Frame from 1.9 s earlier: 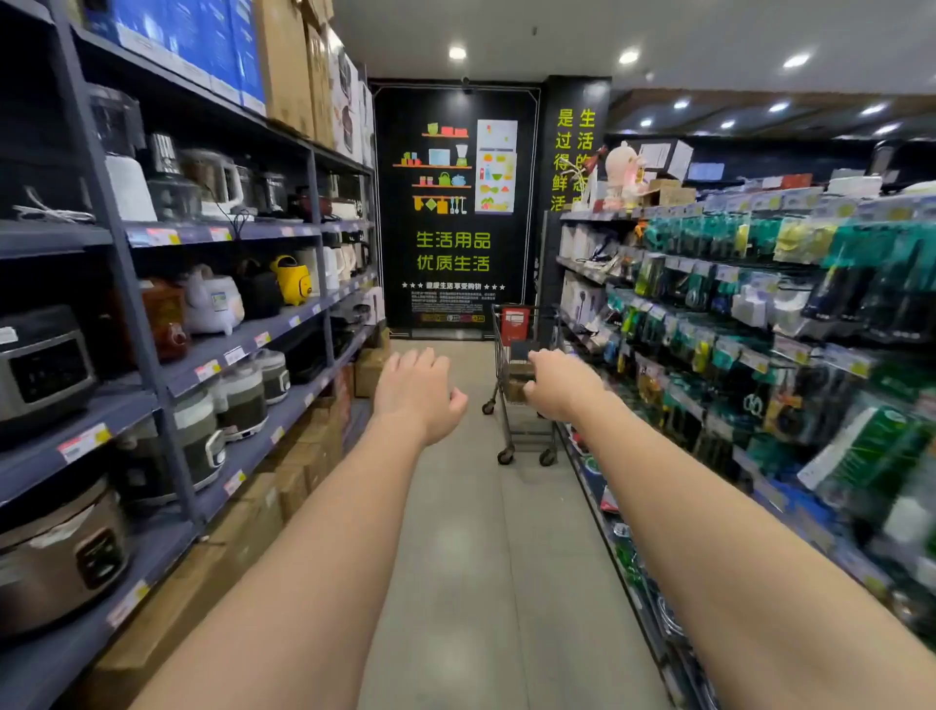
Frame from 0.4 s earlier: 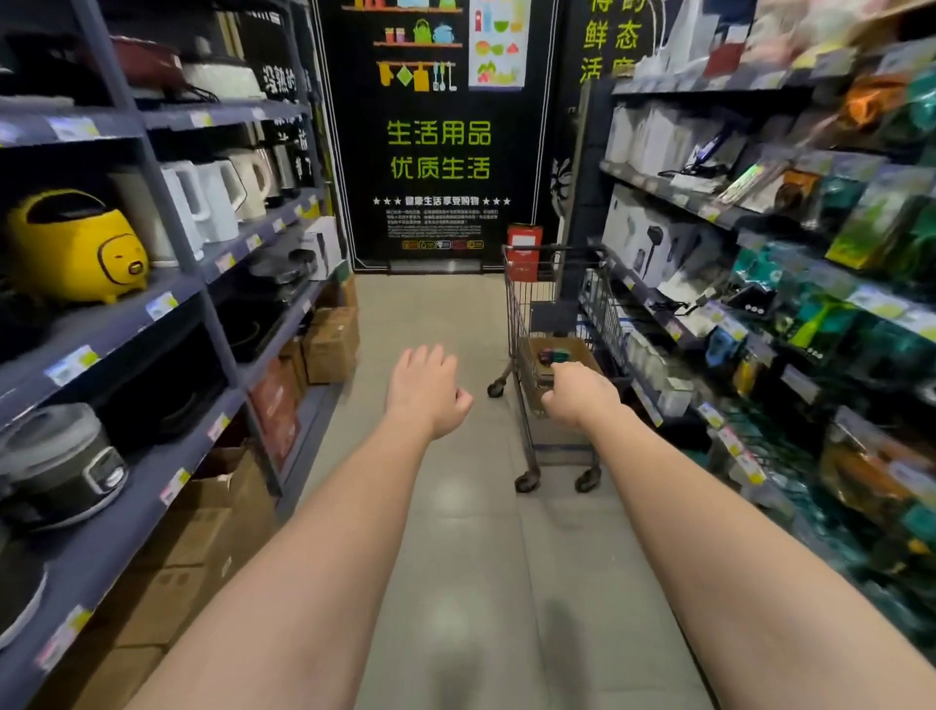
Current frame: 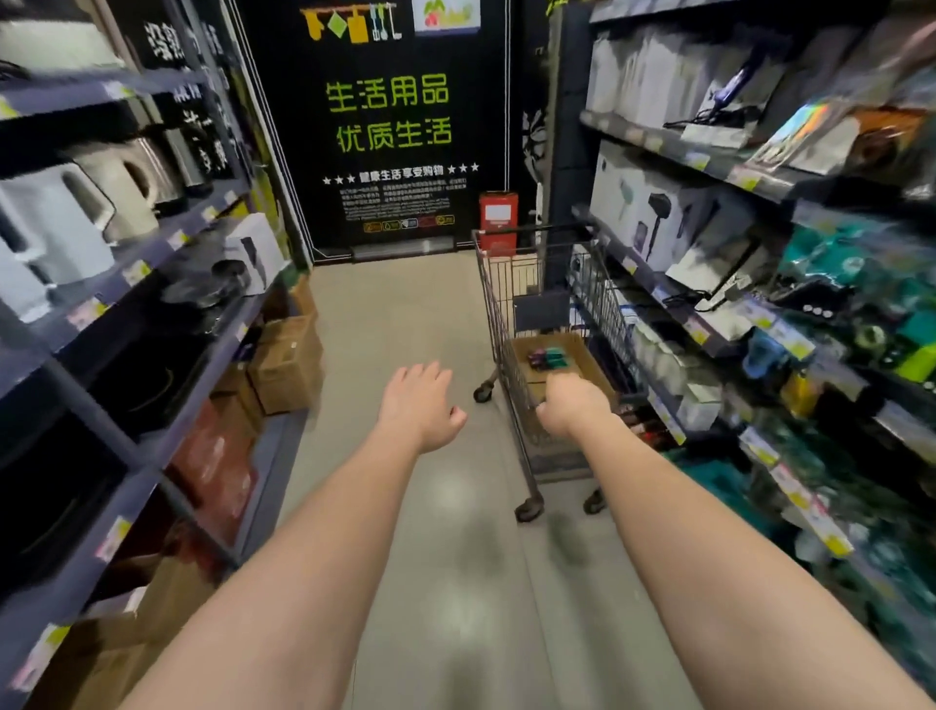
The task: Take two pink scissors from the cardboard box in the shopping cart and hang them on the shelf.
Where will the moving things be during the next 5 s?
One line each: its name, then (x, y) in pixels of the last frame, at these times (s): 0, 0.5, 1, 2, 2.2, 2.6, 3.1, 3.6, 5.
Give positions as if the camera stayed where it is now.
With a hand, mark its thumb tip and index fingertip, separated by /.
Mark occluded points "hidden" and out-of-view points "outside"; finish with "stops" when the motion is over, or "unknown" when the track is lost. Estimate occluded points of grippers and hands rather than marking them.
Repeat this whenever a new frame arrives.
pink scissors in teal pack: (547, 359) (547, 359) (547, 359) (547, 359) (547, 359) (547, 359) (549, 357) (561, 367) (574, 377)
left hand: (459, 406)/(447, 380) (457, 322)/(451, 311) (484, 285)/(484, 278) (534, 299)/(536, 302) (536, 304)/(539, 308) (532, 324)/(536, 327) (533, 332)/(536, 335) (545, 346)/(547, 347) (561, 355)/(564, 352)
right hand: (542, 403)/(553, 394) (510, 329)/(520, 329) (522, 307)/(532, 310) (548, 315)/(553, 324) (550, 323)/(558, 332) (546, 342)/(550, 350) (545, 349)/(551, 356) (557, 360)/(563, 361) (571, 369)/(575, 373)

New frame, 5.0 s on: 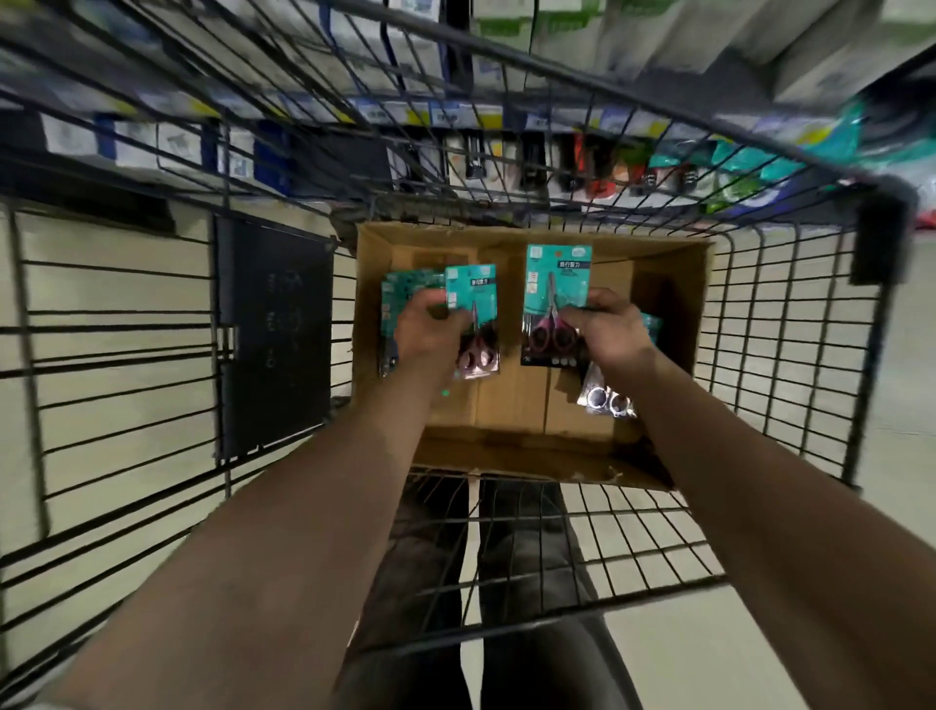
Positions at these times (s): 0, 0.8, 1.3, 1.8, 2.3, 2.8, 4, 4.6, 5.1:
pink scissors in teal pack: (554, 306) (627, 387) outside hidden hidden hidden hidden hidden hidden
pink scissors in teal pack: (472, 321) (446, 412) (728, 656) hidden hidden hidden hidden hidden hidden
left hand: (469, 312)/(454, 297) (443, 389)/(416, 357) (775, 697)/(706, 485) unknown
right hand: (558, 316)/(557, 304) (610, 444)/(635, 392) outside unknown

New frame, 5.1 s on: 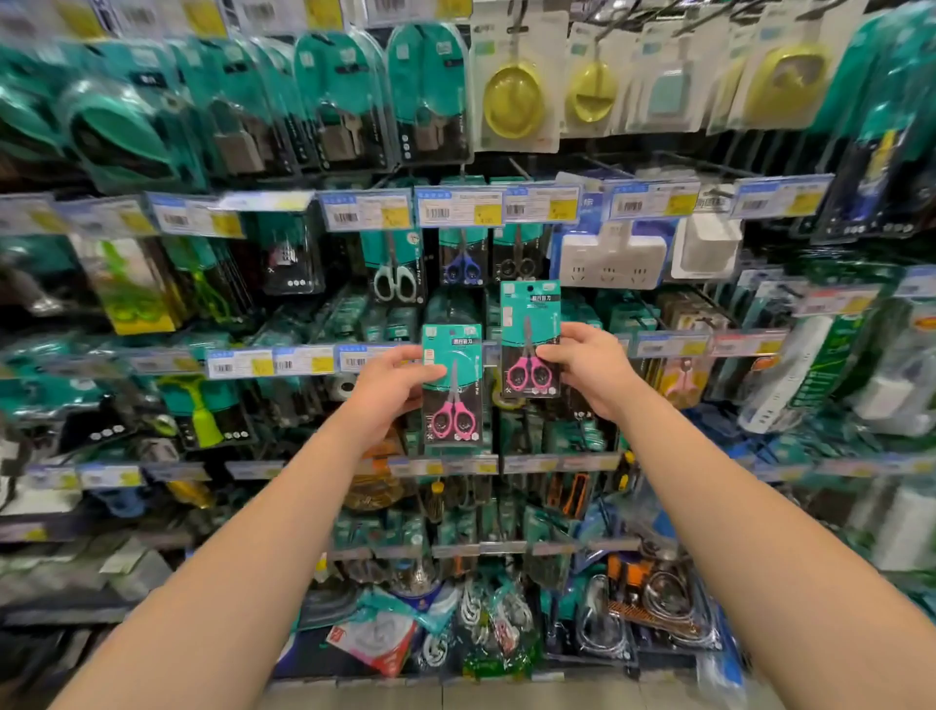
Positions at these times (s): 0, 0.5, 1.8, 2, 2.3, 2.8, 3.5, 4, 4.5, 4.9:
pink scissors in teal pack: (529, 338) (478, 295) (460, 277) (461, 273) (458, 268) (460, 270) (466, 265) (462, 252) stops
pink scissors in teal pack: (452, 385) (420, 348) (412, 335) (408, 335) (410, 333) (408, 333) (414, 328) (413, 326) (431, 317) (457, 315)
left hand: (445, 371)/(439, 356) (410, 336)/(403, 320) (400, 322)/(394, 308) (396, 322)/(392, 307) (398, 322)/(393, 306) (396, 321)/(393, 306) (401, 316)/(397, 301) (401, 315)/(398, 301) (419, 306)/(416, 290) (449, 303)/(442, 289)
right hand: (538, 354)/(531, 335) (490, 315)/(487, 297) (470, 296)/(464, 270) (472, 287)/(468, 264) (464, 277)/(472, 253) (466, 280)/(479, 256) (475, 276)/(486, 254) (470, 261)/(487, 242) (496, 278)/(500, 268) (466, 307)/(463, 299)

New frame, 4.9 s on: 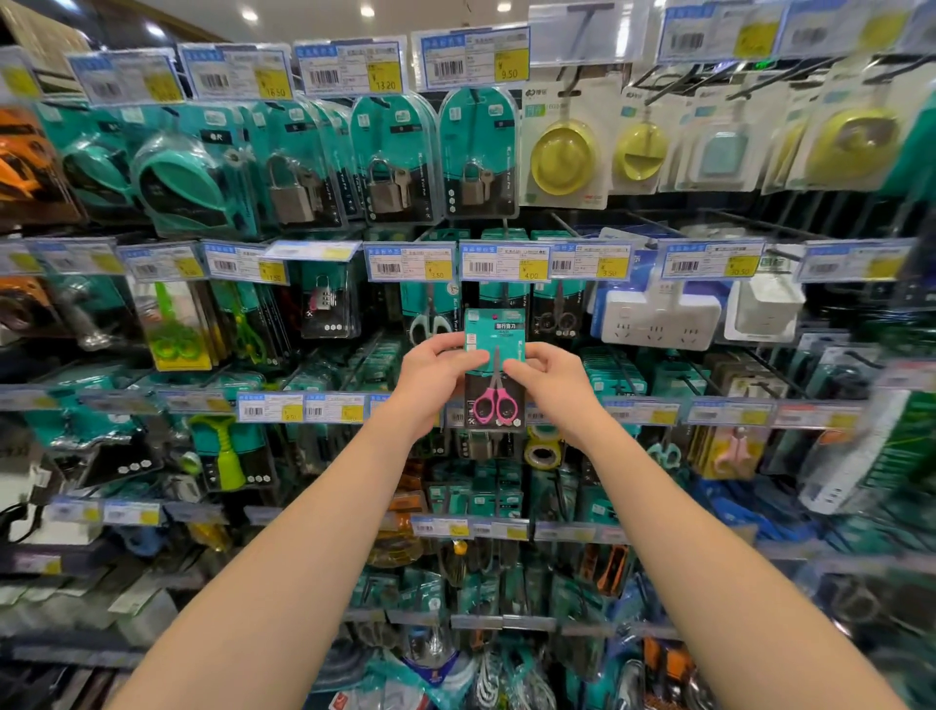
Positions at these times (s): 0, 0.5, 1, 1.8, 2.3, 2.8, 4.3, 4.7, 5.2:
pink scissors in teal pack: (494, 369) (507, 340) (497, 328) stops
left hand: (486, 356)/(479, 341) (490, 346)/(485, 337) (480, 332)/(474, 322) stops
right hand: (504, 361)/(501, 352) (519, 334)/(513, 324) (511, 319)/(503, 303) (506, 314)/(504, 305) (509, 313)/(508, 312) (507, 314)/(507, 315) (502, 291)/(506, 303) (500, 279)/(498, 292) (502, 276)/(497, 278)

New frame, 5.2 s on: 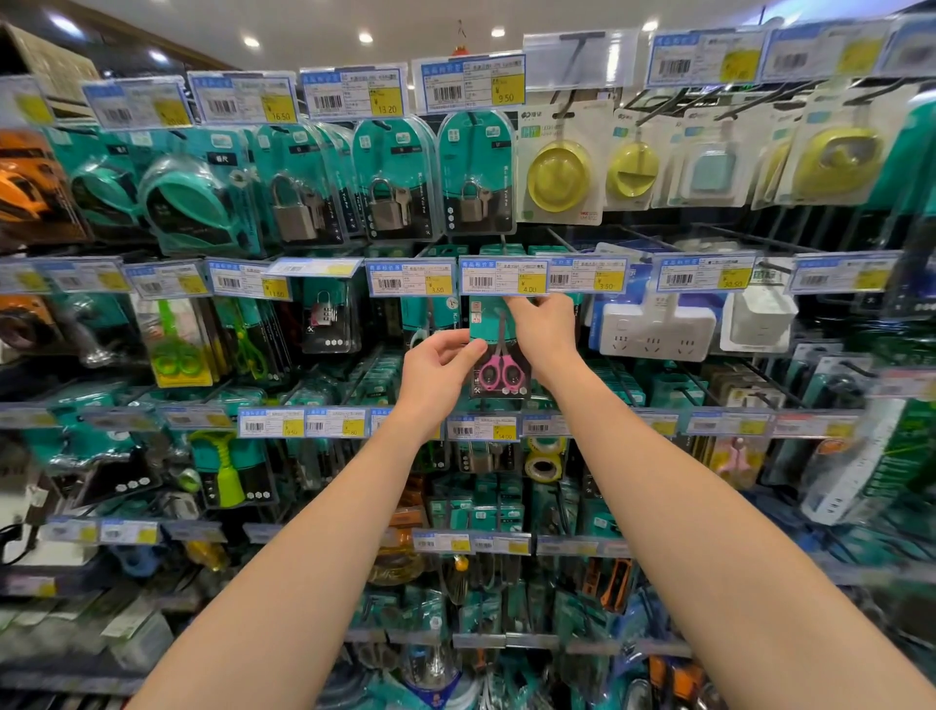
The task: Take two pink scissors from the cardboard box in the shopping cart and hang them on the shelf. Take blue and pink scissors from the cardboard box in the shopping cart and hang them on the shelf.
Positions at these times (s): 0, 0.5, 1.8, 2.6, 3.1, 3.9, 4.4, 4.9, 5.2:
pink scissors in teal pack: (499, 344) (502, 340) (503, 322) stops
left hand: (482, 339)/(475, 331) (483, 337)/(475, 328) (486, 326)/(471, 328) (367, 521)/(353, 481) outside outside outside outside outside
right hand: (501, 290)/(495, 292) (509, 290)/(499, 301) (510, 320)/(526, 326) (419, 518)/(420, 462) outside outside outside outside outside

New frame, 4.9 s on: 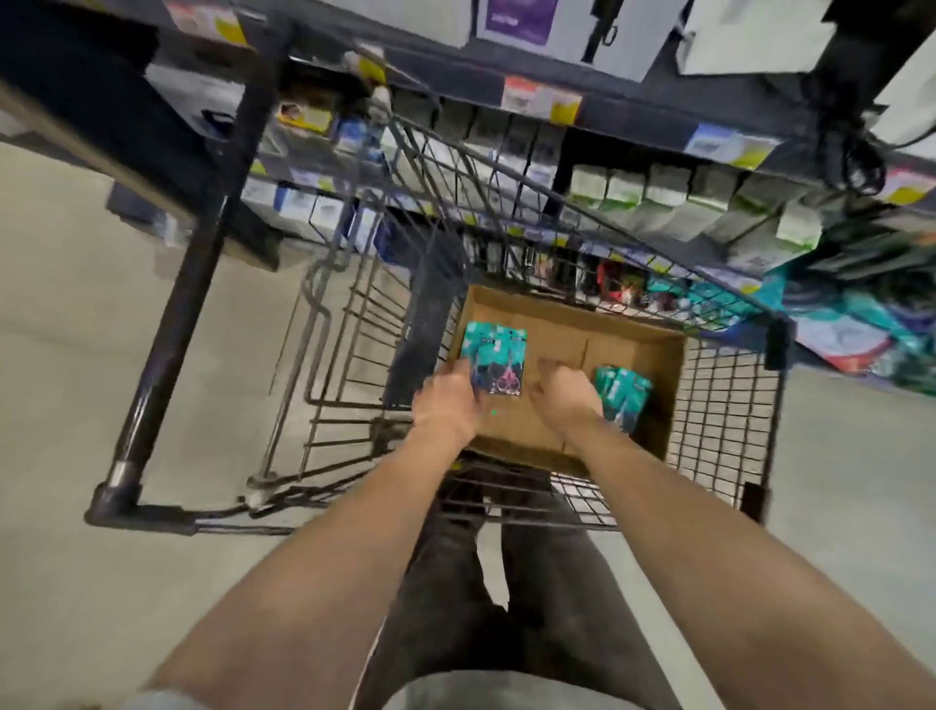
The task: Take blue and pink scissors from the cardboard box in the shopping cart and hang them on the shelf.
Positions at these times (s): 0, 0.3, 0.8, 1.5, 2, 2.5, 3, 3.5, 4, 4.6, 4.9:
pink scissors in teal pack: (507, 360) (507, 360) (507, 355) (527, 368) (545, 365) (590, 381) (899, 539) outside hidden hidden hidden
blue scissors in teal pack: (481, 357) (481, 357) (481, 357) (491, 360) (501, 363) (527, 358) (756, 459) outside outside hidden hidden
left hand: (482, 387)/(467, 371) (486, 377)/(474, 374) (499, 374)/(470, 356) (494, 372)/(474, 357) (503, 365)/(485, 357) (529, 372)/(520, 357) (760, 495)/(757, 470) outside outside unknown
right hand: (538, 389)/(539, 380) (520, 364)/(524, 364) (494, 366)/(526, 355) (533, 366)/(539, 360) (548, 362)/(551, 356) (595, 376)/(596, 373) (912, 537)/(910, 539) outside unknown

